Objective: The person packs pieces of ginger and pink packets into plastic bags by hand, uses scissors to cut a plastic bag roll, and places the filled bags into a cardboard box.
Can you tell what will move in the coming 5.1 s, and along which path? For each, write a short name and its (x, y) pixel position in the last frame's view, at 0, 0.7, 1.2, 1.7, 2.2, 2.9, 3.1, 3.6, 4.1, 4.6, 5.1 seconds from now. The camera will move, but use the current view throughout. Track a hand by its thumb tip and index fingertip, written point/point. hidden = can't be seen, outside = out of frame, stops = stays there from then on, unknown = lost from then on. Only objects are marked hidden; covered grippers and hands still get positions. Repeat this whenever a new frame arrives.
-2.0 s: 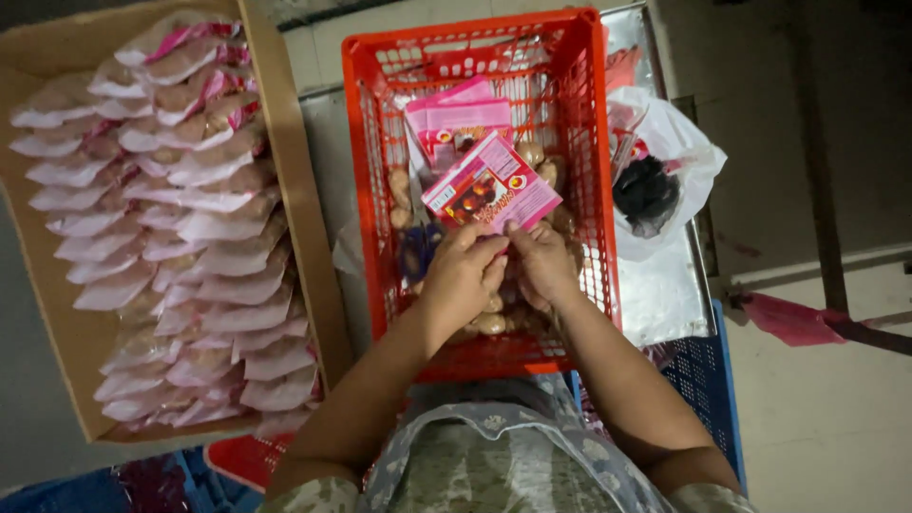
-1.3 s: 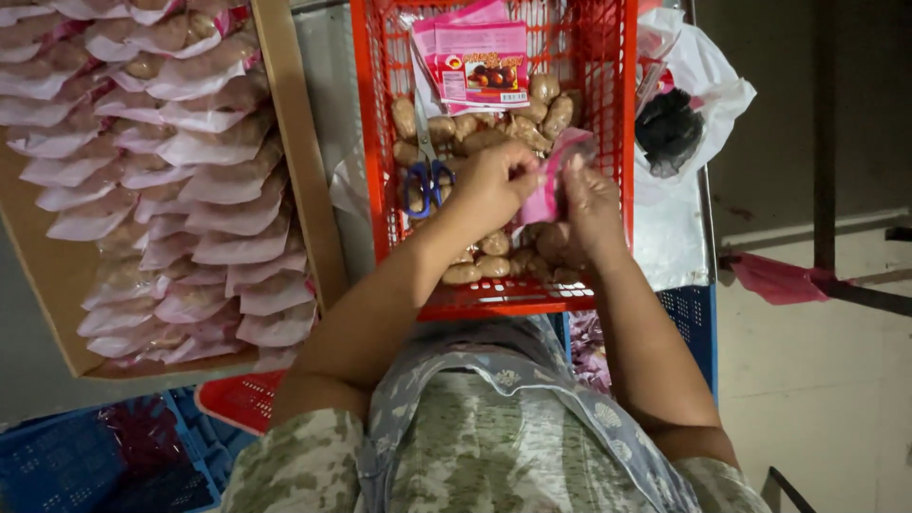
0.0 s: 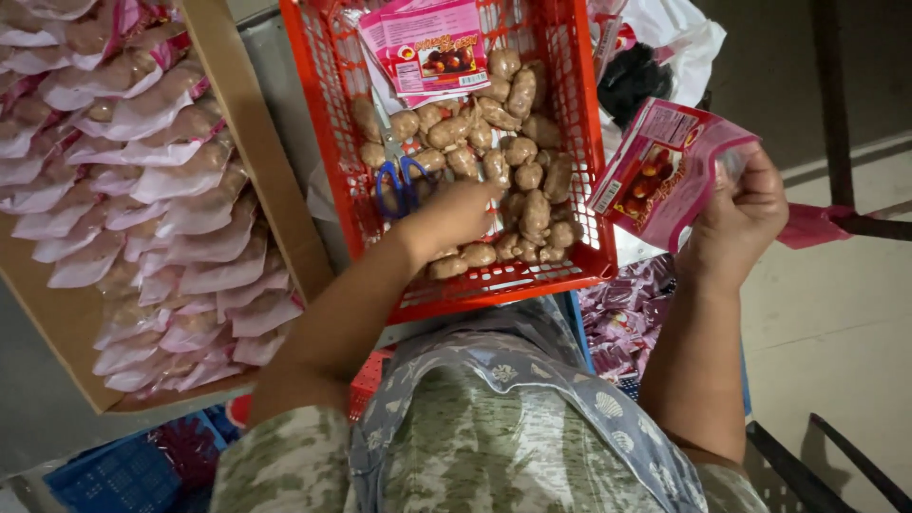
pink printed plastic bag: (667, 174) (691, 197) (625, 178) (548, 153) (519, 151) (498, 160) (497, 179) (507, 187) (512, 173) (483, 194) (480, 209)
string of tan ginger-like pieces: (492, 192) (504, 201) (454, 192) (479, 214) (485, 242) (488, 229) (483, 238) (481, 222) (472, 215) (481, 199) (475, 212)
left hand: (485, 212)/(497, 206) (517, 211)/(518, 203) (454, 225)/(466, 165) (481, 286)/(486, 235) (497, 267)/(510, 223) (492, 246)/(493, 227) (489, 227)/(486, 218) (493, 246)/(494, 190) (460, 220)/(476, 200) (475, 224)/(461, 170) (455, 185)/(442, 184)
right hand: (704, 153)/(725, 138) (749, 158)/(778, 135) (646, 138)/(667, 119) (541, 140)/(563, 136) (516, 154)/(525, 141) (489, 183)/(492, 173) (492, 182)/(495, 175) (498, 184)/(494, 181) (471, 187)/(468, 185) (525, 175)/(569, 111) (466, 245)/(470, 201)

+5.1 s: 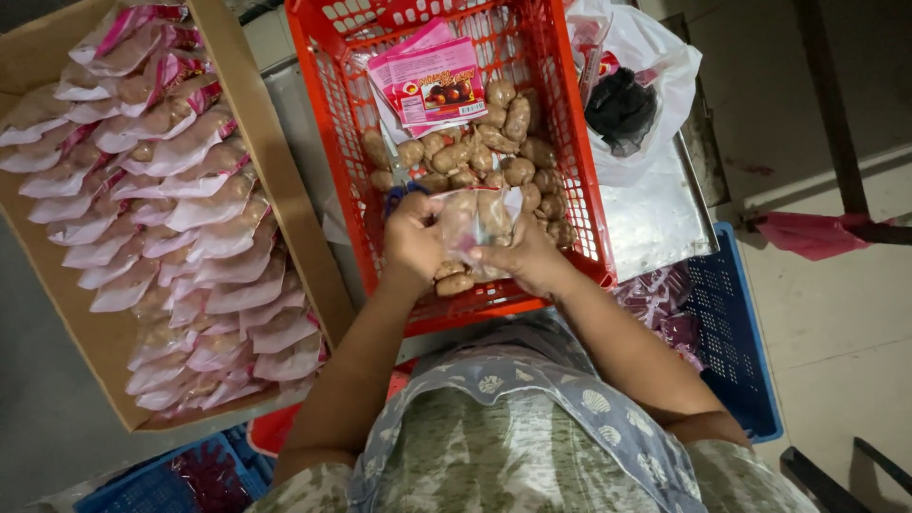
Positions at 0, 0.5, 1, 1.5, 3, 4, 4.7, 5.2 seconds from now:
pink printed plastic bag: (476, 225) (493, 203) (494, 197) (496, 203) (494, 194) (490, 198) (494, 191) (490, 179)
string of tan ginger-like pieces: (472, 228) (496, 207) (493, 200) (495, 203) (499, 191) (497, 192) (499, 189) (497, 175)
left hand: (453, 205)/(441, 204) (476, 244)/(456, 171) (455, 224)/(450, 181) (467, 245)/(466, 192) (460, 216)/(458, 150) (438, 177)/(451, 170) (458, 206)/(474, 181) (466, 196)/(473, 175)
right hand: (462, 258)/(466, 218) (493, 208)/(494, 206) (498, 203)/(497, 190) (498, 204)/(501, 199) (495, 198)/(493, 162) (491, 208)/(496, 188) (497, 193)/(479, 176) (496, 188)/(466, 176)

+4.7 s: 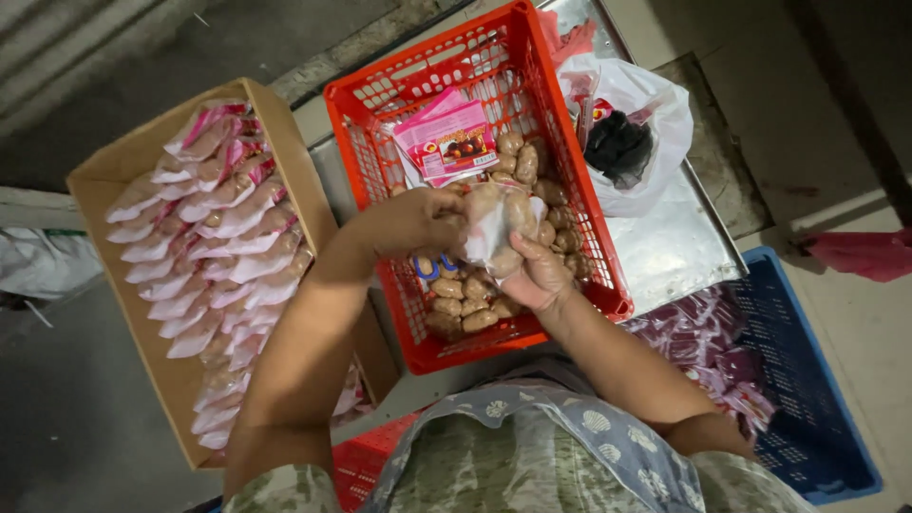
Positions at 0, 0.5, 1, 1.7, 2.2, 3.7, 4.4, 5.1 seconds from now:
pink printed plastic bag: (500, 228) (501, 218) (501, 213) (503, 210) (473, 228) (473, 227) (482, 190) (471, 242)
string of tan ginger-like pieces: (504, 225) (508, 214) (505, 212) (504, 211) (474, 229) (475, 235) (485, 204) (471, 249)
left hand: (463, 242)/(479, 219) (469, 232)/(476, 214) (470, 221)/(463, 220) (468, 220)/(454, 227) (485, 216)/(454, 193) (478, 215)/(467, 207) (448, 178)/(460, 191) (479, 210)/(474, 223)
right hand: (506, 230)/(490, 216) (501, 224)/(476, 216) (501, 218)/(478, 210) (486, 216)/(493, 213) (467, 238)/(469, 208) (533, 175)/(518, 196) (537, 185)/(497, 166) (498, 195)/(478, 200)

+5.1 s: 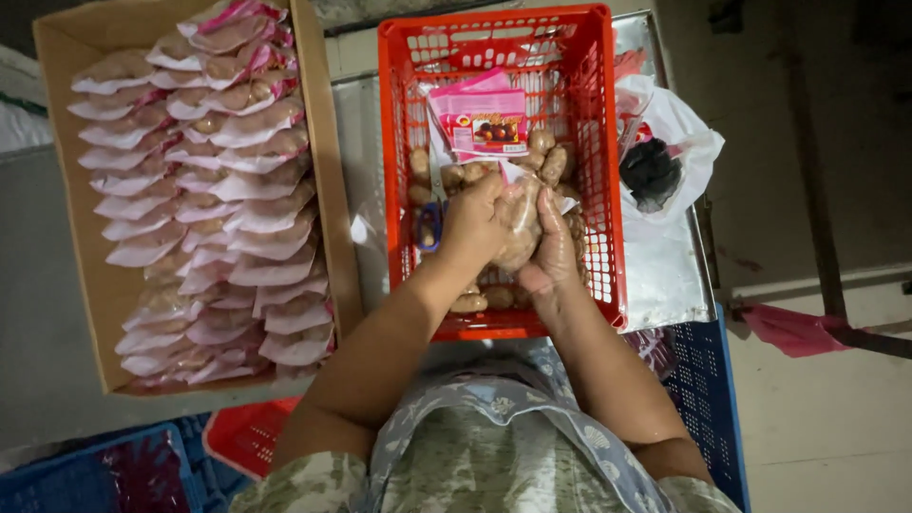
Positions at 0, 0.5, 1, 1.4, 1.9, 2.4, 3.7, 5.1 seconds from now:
pink printed plastic bag: (522, 218) (497, 250) (323, 289) (172, 348) (239, 369) (215, 364) (248, 374) (248, 374)
pink printed plastic bag: (484, 124) (484, 124) (484, 124) (484, 124) (484, 124) (485, 119) (479, 210) (588, 177)
string of tan ginger-like pieces: (519, 225) (499, 254) (325, 291) (185, 346) (247, 366) (219, 358) (247, 368) (247, 368)
left hand: (525, 192)/(512, 204) (483, 226)/(480, 223) (276, 288)/(278, 297) (111, 367)/(121, 362) (196, 382)/(178, 385) (278, 341)/(278, 344) (514, 263)/(504, 231) (525, 193)/(522, 173)
right hand: (545, 183)/(516, 183) (500, 239)/(498, 224) (511, 241)/(495, 230) (514, 233)/(506, 230) (511, 213)/(509, 205) (484, 175)/(476, 139) (502, 246)/(493, 230) (611, 171)/(605, 170)

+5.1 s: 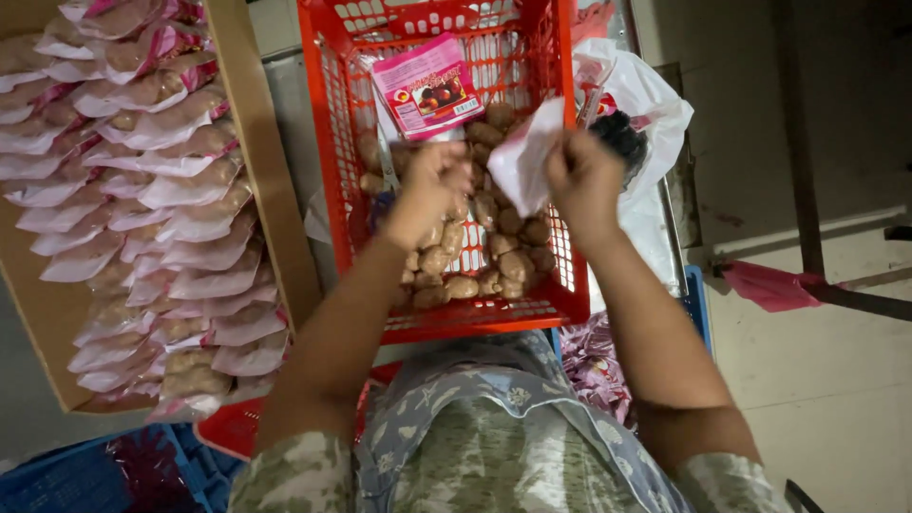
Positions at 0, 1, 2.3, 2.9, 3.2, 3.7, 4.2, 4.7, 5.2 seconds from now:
pink printed plastic bag: (527, 157) (597, 143) (477, 147) (480, 148) (483, 149) (480, 178) (475, 171) (483, 195) (483, 199)
string of tan ginger-like pieces: (450, 207) (450, 180) (461, 206) (462, 203) (448, 236) (460, 226) (457, 204) (456, 199) (446, 199)
left hand: (466, 175)/(463, 152) (447, 186)/(449, 165) (463, 224)/(481, 187) (465, 215)/(478, 175) (464, 179)/(460, 187) (458, 242)/(469, 175) (448, 183)/(450, 173) (449, 206)/(446, 166) (434, 204)/(427, 170)
right hand: (552, 149)/(546, 148) (626, 113)/(622, 86) (491, 129)/(476, 121) (497, 123)/(485, 113) (459, 165)/(448, 160) (481, 169)/(469, 161) (437, 215)/(438, 204) (485, 154)/(477, 149) (482, 183)/(475, 157)

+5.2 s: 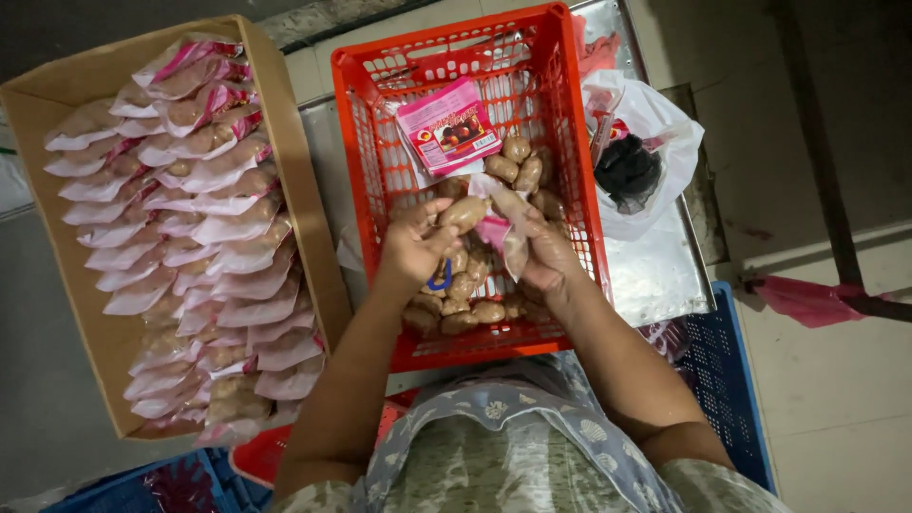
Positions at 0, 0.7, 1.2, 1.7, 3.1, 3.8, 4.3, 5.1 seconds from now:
pink printed plastic bag: (502, 222) (487, 225) (500, 225) (497, 241) (495, 219) stops
string of tan ginger-like pieces: (467, 224) (476, 233) (484, 245) (491, 242) (495, 217) (501, 212) (499, 220) (500, 225)
left hand: (456, 229)/(448, 198) (450, 221)/(443, 213) (468, 290)/(462, 216) (451, 273)/(475, 251) (465, 225)/(453, 220) (476, 231)/(465, 235) (438, 195)/(430, 159) (469, 198)/(471, 161)
right hand: (501, 208)/(493, 184) (480, 244)/(484, 215) (507, 249)/(490, 219) (511, 254)/(502, 243) (496, 243)/(482, 212) (504, 238)/(489, 205) (528, 216)/(504, 184) (545, 195)/(487, 180)

